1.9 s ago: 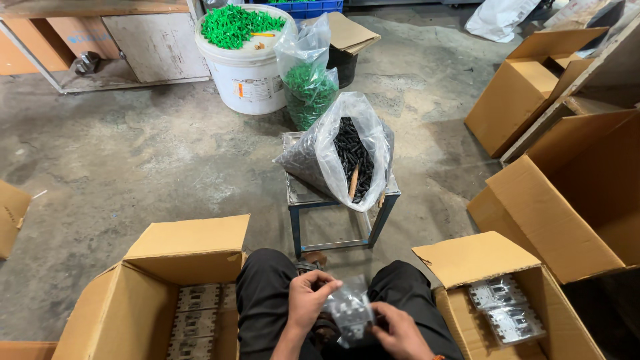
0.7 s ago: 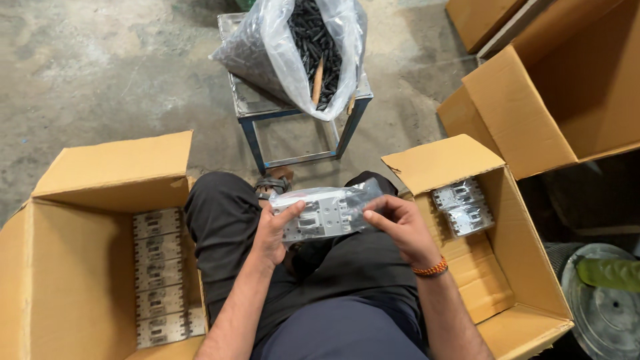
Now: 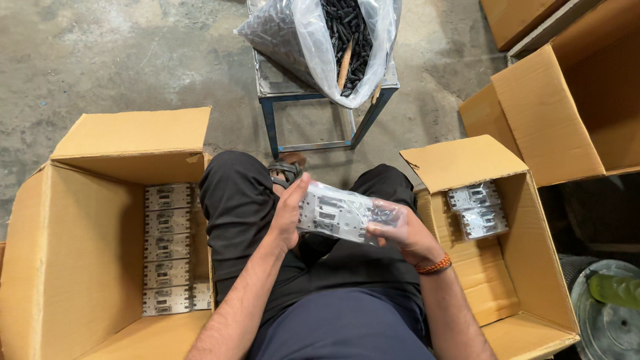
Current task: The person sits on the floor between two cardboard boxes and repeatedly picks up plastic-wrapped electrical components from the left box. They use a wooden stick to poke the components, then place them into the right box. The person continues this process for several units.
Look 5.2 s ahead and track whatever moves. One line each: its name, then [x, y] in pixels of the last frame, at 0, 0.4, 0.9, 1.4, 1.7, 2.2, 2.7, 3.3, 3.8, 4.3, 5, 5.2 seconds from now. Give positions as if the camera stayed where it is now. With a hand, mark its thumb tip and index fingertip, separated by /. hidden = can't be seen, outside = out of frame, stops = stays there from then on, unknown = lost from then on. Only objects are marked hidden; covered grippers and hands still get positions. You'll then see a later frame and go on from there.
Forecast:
white circuit breaker cover: [336, 213] [333, 212] [342, 207] [374, 208] [365, 225] [350, 223] [311, 179] [308, 172] [308, 176] [309, 173] [315, 179] [319, 180]
small clear plastic bag: [348, 214] [345, 212] [354, 207] [334, 193] [322, 205] [333, 260] [320, 226] [321, 216] [323, 220] [323, 219] [319, 227] [320, 226]
small black plastic pin: hidden hidden hidden hidden hidden hidden hidden hidden [354, 19] [357, 165] [322, 193] [324, 197]
left hand: [304, 173]/[319, 185] [304, 178]/[319, 181] [309, 180]/[313, 179] [285, 170]/[291, 175] [280, 175]/[286, 178] [342, 233]/[358, 203] [308, 189]/[317, 174] [312, 181]/[317, 171] [312, 185]/[317, 173] [312, 192]/[316, 165] [317, 203]/[322, 178] [321, 207]/[322, 180]
right hand: [368, 227]/[359, 214] [360, 221]/[356, 203] [372, 216]/[369, 199] [405, 216]/[403, 199] [399, 222]/[389, 207] [368, 186]/[353, 185] [354, 58]/[351, 53] [339, 37]/[336, 32] [351, 21]/[353, 2] [354, 168]/[351, 160] [334, 198]/[333, 189] [337, 203]/[333, 197]

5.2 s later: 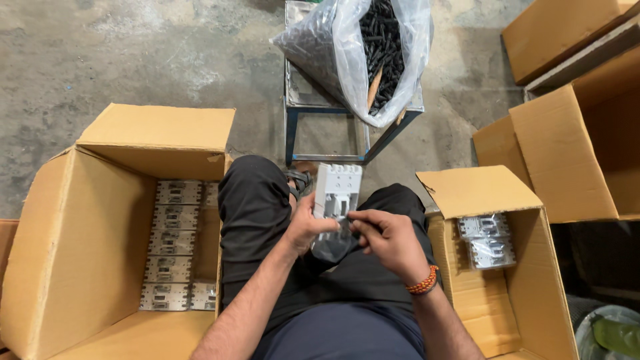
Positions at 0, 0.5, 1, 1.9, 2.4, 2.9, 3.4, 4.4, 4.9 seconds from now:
white circuit breaker cover: [337, 198] [333, 198] [327, 194] [330, 197] [341, 201] [349, 206] [342, 199] [372, 247] [392, 260]
small clear plastic bag: [333, 245] [335, 247] [334, 242] [332, 244] [330, 246] [333, 249] [331, 247] [336, 278] [342, 221]
wooden-handled poking tool: [375, 88] [375, 88] [401, 93] [378, 232] [368, 235] [365, 241] [386, 226] [373, 86] [373, 86]
left hand: [336, 225]/[340, 199] [333, 220]/[338, 197] [328, 216]/[333, 192] [333, 222]/[337, 196] [338, 228]/[342, 200] [341, 232]/[351, 187] [339, 227]/[342, 189] [352, 274]/[368, 208] [306, 212]/[304, 186]
right hand: [355, 225]/[351, 217] [382, 110]/[384, 117] [393, 101]/[392, 103] [380, 234]/[383, 226] [373, 244]/[372, 231] [376, 241]/[365, 253] [391, 237]/[379, 229] [385, 258]/[382, 227] [404, 274]/[405, 225]

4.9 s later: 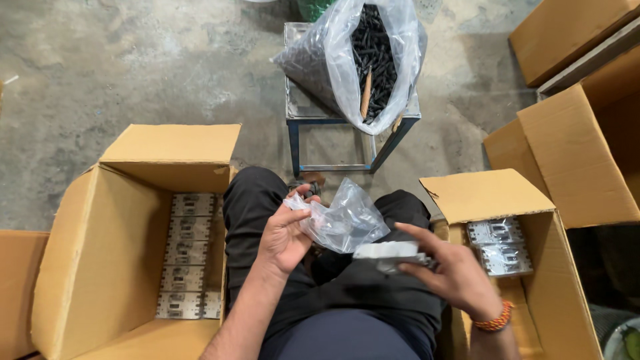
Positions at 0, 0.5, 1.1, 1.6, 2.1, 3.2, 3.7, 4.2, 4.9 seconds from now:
white circuit breaker cover: [390, 255] [373, 250] [382, 250] [383, 265] [388, 246] [390, 233] [387, 256] [351, 278] [497, 272]
small clear plastic bag: [342, 220] [357, 237] [370, 227] [353, 221] [337, 239] [394, 231] [388, 248] [350, 282] [494, 273]
left hand: [306, 213]/[305, 189] [324, 217]/[329, 200] [359, 222]/[335, 196] [334, 210]/[332, 205] [331, 211]/[328, 208] [362, 224]/[360, 225] [385, 257]/[381, 244] [353, 264]/[343, 250] [340, 263]/[336, 256]
right hand: [403, 269]/[401, 221] [379, 262]/[369, 233] [396, 259]/[389, 242] [381, 275]/[380, 234] [409, 266]/[424, 236] [418, 250]/[430, 222] [401, 246]/[394, 246] [366, 262]/[356, 255] [536, 277]/[522, 268]

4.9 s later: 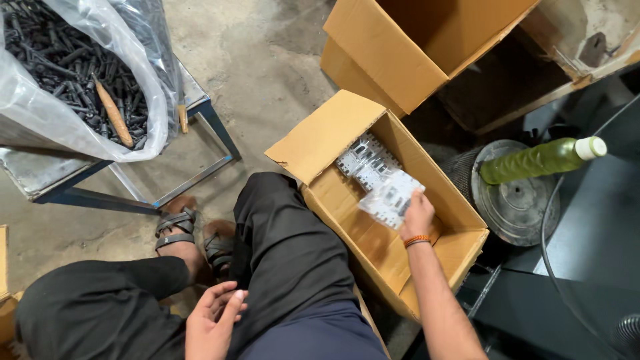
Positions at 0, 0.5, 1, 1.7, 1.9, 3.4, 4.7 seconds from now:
white circuit breaker cover: [392, 198] [395, 192] hidden hidden hidden [397, 216] [397, 216]
small clear plastic bag: [390, 200] [394, 194] hidden hidden hidden [397, 217] [397, 217]
white circuit breaker cover: [277, 247] [277, 247] [277, 247] outside [168, 353] [211, 279] [250, 277]
small clear plastic bag: outside outside outside outside outside [177, 299] [214, 310]
left hand: [238, 296]/[234, 287] [235, 292]/[231, 283] outside outside outside [134, 350]/[141, 319] [132, 337]/[152, 320]
right hand: [417, 187]/[405, 185] [431, 185]/[423, 196] unknown

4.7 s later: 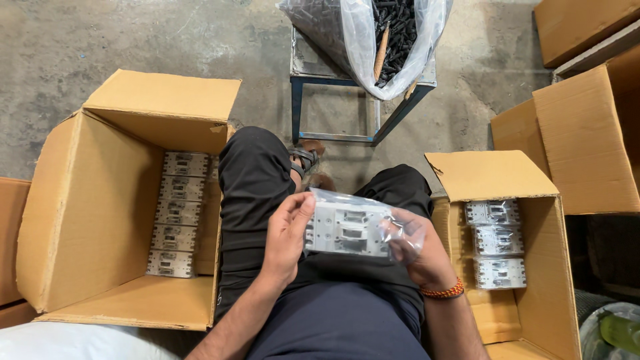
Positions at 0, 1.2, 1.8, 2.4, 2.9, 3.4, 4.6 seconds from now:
white circuit breaker cover: [346, 229] [350, 205] [308, 194] [308, 182] [310, 184] [310, 186] [315, 196]
small clear plastic bag: [362, 227] [336, 187] [294, 163] [297, 154] [299, 156] [298, 158] [309, 168]
small black plastic pin: hidden hidden hidden hidden [406, 53] [354, 212] [327, 206]
left hand: [308, 202]/[319, 201] [300, 202]/[308, 183] [278, 168]/[318, 162] [277, 152]/[318, 154] [286, 157]/[320, 157] [292, 161]/[321, 163] [304, 171]/[325, 172]
right hand: [382, 226]/[373, 215] [387, 208]/[369, 206] [343, 213]/[335, 203] [391, 62]/[397, 42] [410, 54]/[410, 39] [361, 202]/[361, 201] [333, 206]/[333, 201]

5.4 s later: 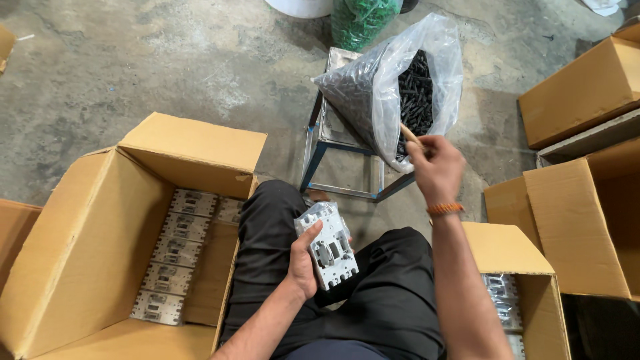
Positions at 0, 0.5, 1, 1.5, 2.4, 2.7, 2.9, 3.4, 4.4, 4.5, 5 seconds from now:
white circuit breaker cover: [328, 248] [329, 244] [328, 245] [328, 246] [338, 249] [342, 244] [347, 245] [329, 246] [366, 244] [370, 246] [393, 244]
small clear plastic bag: [319, 218] [321, 215] [321, 216] [322, 218] [339, 229] [346, 233] [350, 237] [321, 216] [352, 226] [360, 228] [383, 221]
wooden-handled poking tool: [413, 138] [396, 256] [385, 260] [369, 264] [376, 274] [372, 276] [374, 282] [431, 191] [426, 134] stops
left hand: [318, 223]/[340, 226] [319, 220]/[340, 223] [318, 220]/[340, 223] [324, 223]/[340, 226] [344, 244]/[348, 233] [352, 255]/[352, 230] [356, 262]/[355, 232] [320, 227]/[342, 227] [353, 243]/[359, 234] [357, 248]/[357, 233] [397, 280]/[369, 250]
right hand: [411, 146]/[417, 142] [407, 256]/[405, 247] [390, 260]/[392, 249] [379, 270]/[380, 258] [380, 292]/[378, 269] [375, 286]/[369, 284] [381, 289]/[368, 298] [424, 204]/[421, 189] [375, 242]/[376, 233] [375, 241]/[375, 231] [371, 245]/[372, 234]

